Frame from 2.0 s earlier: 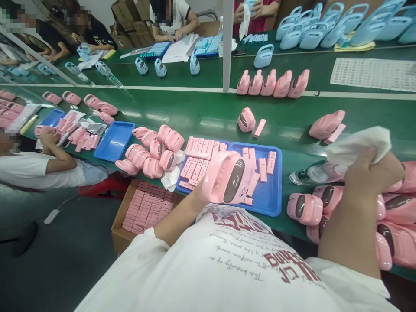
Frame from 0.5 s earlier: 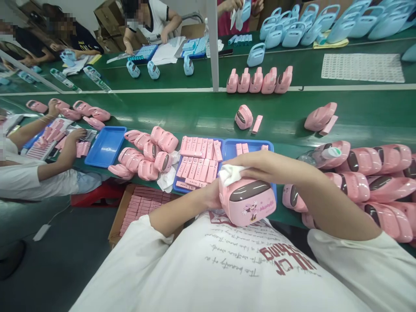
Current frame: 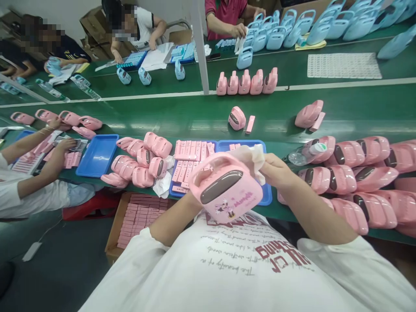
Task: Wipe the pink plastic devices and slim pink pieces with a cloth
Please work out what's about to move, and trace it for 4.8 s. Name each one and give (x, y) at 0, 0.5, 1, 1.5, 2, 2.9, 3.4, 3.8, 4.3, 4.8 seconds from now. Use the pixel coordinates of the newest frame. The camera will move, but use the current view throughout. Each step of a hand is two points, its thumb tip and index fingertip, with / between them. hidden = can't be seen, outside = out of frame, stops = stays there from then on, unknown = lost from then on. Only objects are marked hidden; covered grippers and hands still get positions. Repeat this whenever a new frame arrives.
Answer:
pink handled speaker device: (226, 188) (223, 171) (231, 163) (233, 163) (228, 159) (225, 164) (228, 160) (247, 168) (275, 149) (280, 147)
white wiping cloth: (254, 159) (238, 159) (246, 149) (249, 148) (220, 172) (244, 157) (248, 163) (255, 153) (270, 143) (286, 132)
right hand: (259, 162)/(256, 178) (249, 178)/(239, 157) (249, 146)/(234, 145) (250, 149)/(240, 148) (219, 185)/(213, 178) (244, 158)/(235, 154) (246, 159)/(242, 162) (253, 159)/(253, 153) (271, 137)/(276, 138) (278, 117)/(287, 125)

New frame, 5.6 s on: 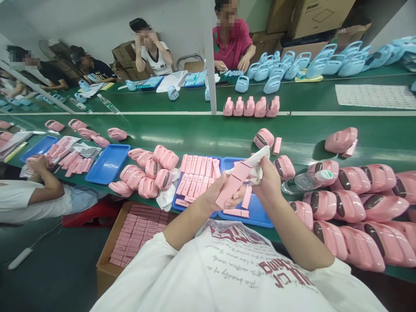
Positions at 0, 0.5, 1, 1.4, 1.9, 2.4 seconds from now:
white wiping cloth: (257, 163) (257, 176) (229, 219) (280, 199) (249, 191) (280, 211)
slim pink microphone piece: (232, 185) (226, 194) (230, 187) (230, 201) (240, 215) (231, 164)
left hand: (230, 173)/(246, 184) (224, 185)/(241, 192) (210, 175)/(243, 185) (225, 181)/(248, 187) (244, 189)/(249, 200) (235, 172)/(232, 160)
right hand: (264, 155)/(252, 157) (265, 170)/(261, 168) (236, 245)/(222, 237) (294, 194)/(287, 191) (254, 209)/(248, 194) (290, 209)/(288, 205)

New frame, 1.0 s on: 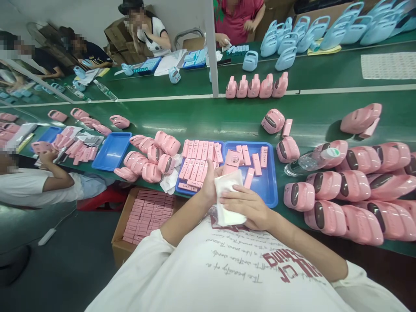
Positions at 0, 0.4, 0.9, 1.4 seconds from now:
white wiping cloth: (229, 195) (281, 177) (249, 169) (281, 191)
slim pink microphone piece: (230, 166) (230, 178) (240, 192) (233, 148)
left hand: (210, 154)/(244, 165) (225, 159)/(248, 165) (244, 168)/(250, 179) (237, 155)/(234, 144)
right hand: (235, 219)/(221, 211) (296, 172)/(289, 169) (254, 186)/(248, 172) (291, 189)/(290, 185)

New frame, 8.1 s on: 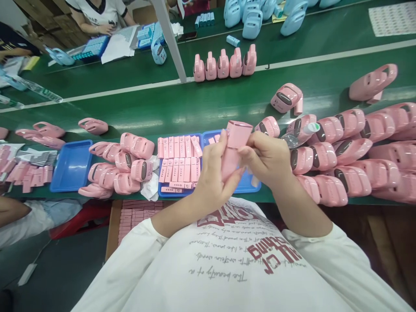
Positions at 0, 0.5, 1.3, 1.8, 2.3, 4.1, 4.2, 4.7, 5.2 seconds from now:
pink handled speaker device: (268, 128) (268, 128) (268, 128) hidden hidden (192, 106) stops
white wiping cloth: (254, 179) (260, 177) (263, 175) hidden hidden (212, 121) (212, 122) (212, 133) (236, 159)
slim pink microphone piece: (212, 144) (212, 144) (212, 144) (212, 144) (212, 144) (200, 109) (207, 111) stops
slim pink microphone piece: (234, 150) (229, 153) (216, 174) (206, 169) (192, 164) (185, 148) (186, 148) (193, 162) (196, 177)
left hand: (244, 173)/(228, 131) (243, 176)/(224, 132) (218, 165)/(230, 162) (208, 158)/(217, 154) (189, 155)/(198, 155) (185, 148)/(184, 132) (186, 148)/(184, 131) (198, 157)/(198, 136) (205, 171)/(204, 147)
right hand: (239, 149)/(245, 157) (241, 158)/(247, 171) (252, 158)/(256, 156) unknown

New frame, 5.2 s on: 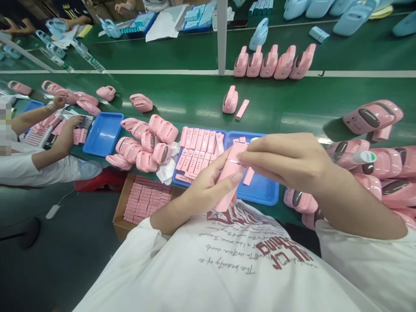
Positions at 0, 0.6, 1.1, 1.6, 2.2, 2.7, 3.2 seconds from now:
white wiping cloth: (282, 170) (311, 218) (299, 149) (278, 178) (272, 167) (213, 167) outside
slim pink microphone piece: (231, 177) (230, 175) (237, 182) (235, 168) (237, 190) (200, 201) (195, 183)
left hand: (245, 175)/(242, 148) (231, 173)/(245, 161) (213, 154)/(254, 168) (240, 171)/(235, 136) (202, 163)/(254, 158) (178, 155)/(235, 158) (186, 172)/(214, 160)
right hand: (251, 161)/(243, 165) (284, 202)/(283, 208) (313, 157)/(314, 129) (304, 171)/(296, 154) (270, 188)/(263, 165) (212, 193)/(198, 176) outside

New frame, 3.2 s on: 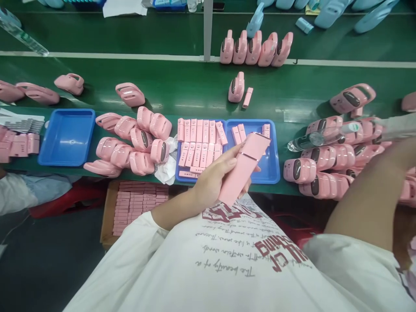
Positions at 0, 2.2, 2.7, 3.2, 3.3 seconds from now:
white wiping cloth: (398, 127) (347, 117) (243, 144) (276, 138) (256, 141)
slim pink microphone piece: (244, 169) (230, 148) (231, 166) (242, 155) (236, 165)
left hand: (237, 157)/(255, 141) (228, 145)/(238, 133) (237, 143)/(242, 130) (239, 145)/(241, 129) (242, 148)/(245, 133)
right hand: outside/(413, 118) (345, 119)/(349, 122) (245, 162)/(240, 153) (261, 161)/(260, 152) (253, 164)/(250, 155)

